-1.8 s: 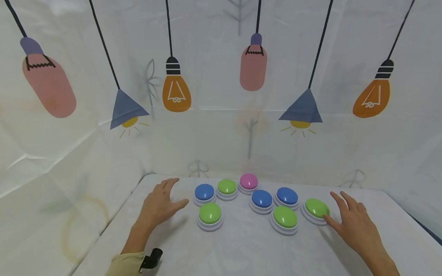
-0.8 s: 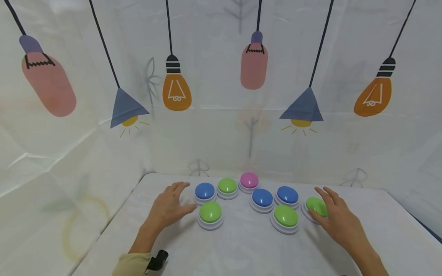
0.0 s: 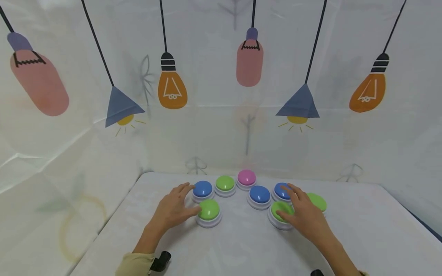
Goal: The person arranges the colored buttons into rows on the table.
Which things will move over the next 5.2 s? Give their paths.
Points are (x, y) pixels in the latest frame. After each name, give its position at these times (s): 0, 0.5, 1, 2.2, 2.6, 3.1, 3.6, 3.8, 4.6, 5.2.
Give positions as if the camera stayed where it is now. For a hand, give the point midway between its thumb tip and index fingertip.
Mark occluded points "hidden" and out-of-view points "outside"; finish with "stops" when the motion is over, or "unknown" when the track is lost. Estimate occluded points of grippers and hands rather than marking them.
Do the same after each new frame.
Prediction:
green button with white base: (209, 212) (209, 212) (209, 212) (208, 212) (209, 212) (217, 214) stops
left hand: (196, 199) (201, 203) (203, 205) (207, 213) (208, 214) (216, 216) (217, 217) (217, 217) (218, 213) (243, 214)
right hand: (282, 202) (257, 206) (236, 207) (213, 214) (214, 215) (221, 217) (221, 218) (222, 219) (226, 212) (259, 200)

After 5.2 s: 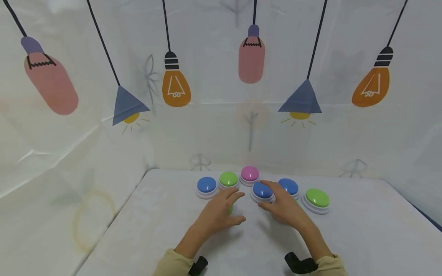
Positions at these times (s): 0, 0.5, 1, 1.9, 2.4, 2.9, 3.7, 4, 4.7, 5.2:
green button with white base: (284, 209) (284, 209) (286, 209) (286, 208) (286, 209) (284, 206) (271, 204) (260, 205) (249, 208) (249, 211)
left hand: (246, 209) (275, 211) (288, 214) (284, 213) (282, 212) (282, 208) (269, 209) (258, 210) (247, 212) (247, 214)
right hand: (261, 195) (286, 197) (288, 205) (287, 210) (287, 210) (286, 205) (272, 205) (261, 206) (252, 209) (252, 212)

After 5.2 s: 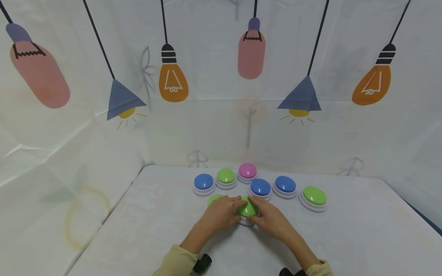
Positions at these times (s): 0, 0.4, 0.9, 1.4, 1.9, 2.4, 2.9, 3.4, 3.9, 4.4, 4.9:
blue button with white base: (260, 189) (260, 189) (260, 189) (260, 189) (260, 189) (261, 189) (261, 190) (261, 190) (261, 190) (265, 189) (272, 194)
left hand: (245, 212) (245, 213) (246, 214) (247, 214) (255, 198) (262, 190) (262, 192) (261, 191) (261, 191) (264, 190) (273, 196)
right hand: (249, 210) (249, 212) (249, 212) (252, 208) (269, 194) (264, 189) (262, 191) (262, 192) (263, 192) (266, 190) (275, 195)

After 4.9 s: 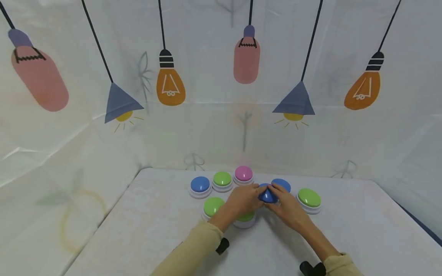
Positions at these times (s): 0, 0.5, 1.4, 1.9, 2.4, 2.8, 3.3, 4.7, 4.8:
blue button with white base: (267, 195) (274, 204) (274, 218) stops
left hand: (268, 198) (274, 207) (273, 221) (272, 221) (273, 221) (273, 220) (276, 213) (285, 193) (284, 193)
right hand: (270, 197) (276, 206) (275, 220) (275, 221) (275, 221) (276, 220) (283, 208) (286, 190) (285, 190)

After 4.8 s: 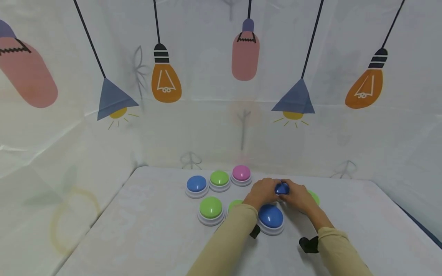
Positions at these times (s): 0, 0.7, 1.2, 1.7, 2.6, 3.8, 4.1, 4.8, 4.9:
blue button with white base: (282, 190) (281, 190) (281, 190) (281, 190) (278, 187) (295, 197) (302, 207) (308, 226) (308, 227)
left hand: (282, 193) (281, 192) (281, 192) (280, 193) (277, 188) (295, 202) (303, 213) (309, 234) (309, 234)
right hand: (284, 191) (283, 191) (284, 190) (284, 191) (282, 187) (299, 198) (306, 208) (311, 228) (311, 230)

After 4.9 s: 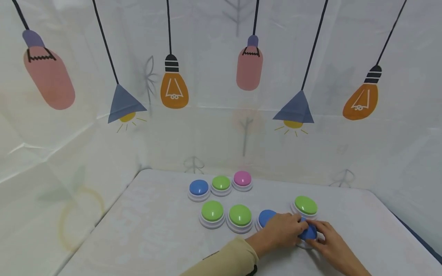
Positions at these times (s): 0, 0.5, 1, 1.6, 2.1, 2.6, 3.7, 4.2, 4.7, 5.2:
green button with white base: (305, 207) (305, 207) (305, 207) (305, 207) (305, 207) (305, 207) (306, 207) (306, 207) (303, 203) (296, 198)
left hand: (307, 238) (308, 239) (308, 241) (308, 237) (311, 213) (307, 207) (305, 209) (305, 208) (301, 206) (295, 200)
right hand: (309, 234) (309, 236) (308, 237) (307, 235) (311, 212) (311, 206) (308, 208) (309, 207) (307, 205) (302, 199)

